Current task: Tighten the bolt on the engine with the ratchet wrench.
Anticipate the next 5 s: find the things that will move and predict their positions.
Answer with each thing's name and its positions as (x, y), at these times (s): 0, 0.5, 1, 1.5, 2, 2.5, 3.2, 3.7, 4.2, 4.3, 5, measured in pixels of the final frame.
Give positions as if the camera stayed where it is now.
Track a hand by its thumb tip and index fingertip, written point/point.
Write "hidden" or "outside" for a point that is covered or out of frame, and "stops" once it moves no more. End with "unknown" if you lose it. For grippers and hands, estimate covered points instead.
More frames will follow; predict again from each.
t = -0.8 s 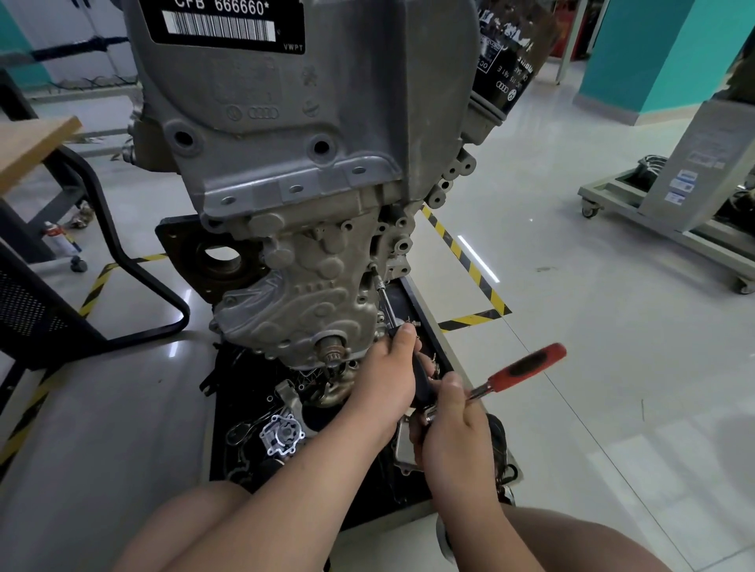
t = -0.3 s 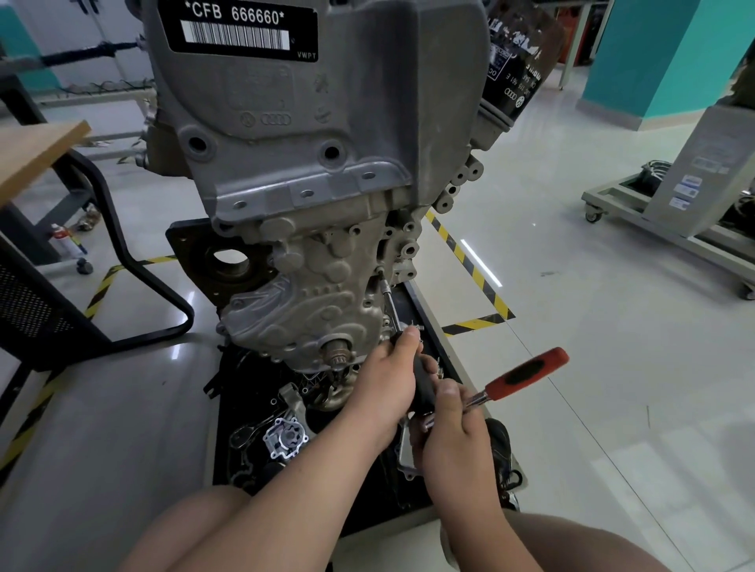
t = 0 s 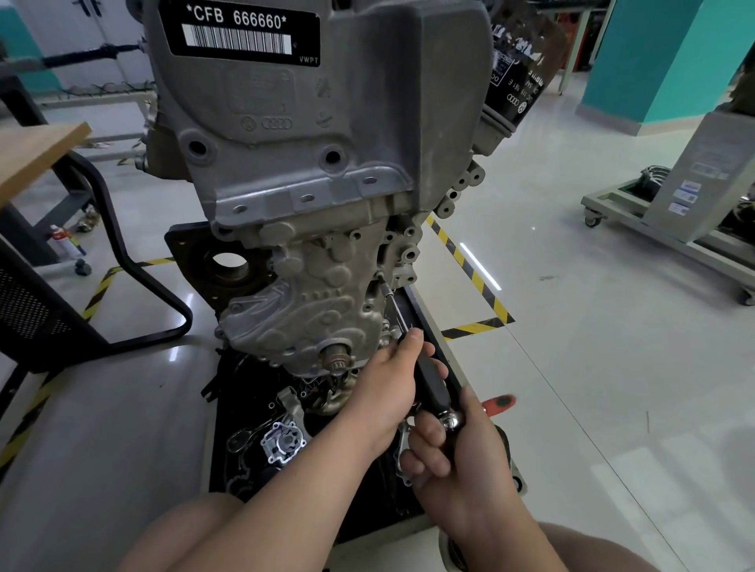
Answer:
red-handled ratchet wrench: (485, 409) (484, 409) (473, 397) (501, 399) (455, 421) (504, 394) (495, 401) (473, 417) (474, 392) (465, 392) (491, 400)
left hand: (419, 327)/(435, 353) (413, 333)/(427, 359) (414, 333)/(425, 360) (420, 321)/(434, 351) (420, 326)/(436, 357) (418, 329)/(437, 362) (422, 330)/(429, 362) (420, 330)/(437, 373) (423, 333)/(436, 362) (422, 335)/(430, 369) (418, 332)/(439, 376)
right hand: (456, 381)/(419, 378) (452, 388)/(413, 405) (429, 393)/(420, 371) (465, 377)/(419, 388) (447, 378)/(436, 389) (467, 380)/(424, 393) (456, 379)/(413, 383) (438, 386)/(417, 386) (440, 384)/(418, 394) (433, 391)/(422, 378) (446, 377)/(405, 403)

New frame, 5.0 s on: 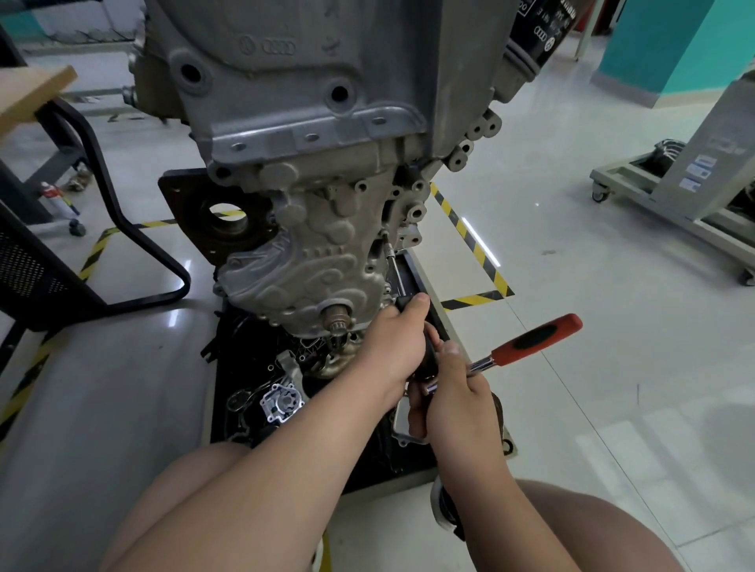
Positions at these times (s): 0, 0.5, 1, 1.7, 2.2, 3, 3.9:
red-handled ratchet wrench: (495, 359) (484, 373) (500, 373) (299, 379) hidden outside outside
black-handled socket driver: (413, 318) (415, 319) (419, 318) (164, 358) outside outside outside
small metal socket bit: (389, 250) (390, 249) (391, 251) (41, 295) hidden hidden hidden
left hand: (422, 292)/(443, 335) (432, 288)/(442, 338) (431, 285)/(440, 318) (122, 282)/(127, 315) unknown
right hand: (450, 336)/(409, 359) (448, 342)/(417, 349) (445, 357)/(419, 358) (285, 406)/(323, 424) unknown

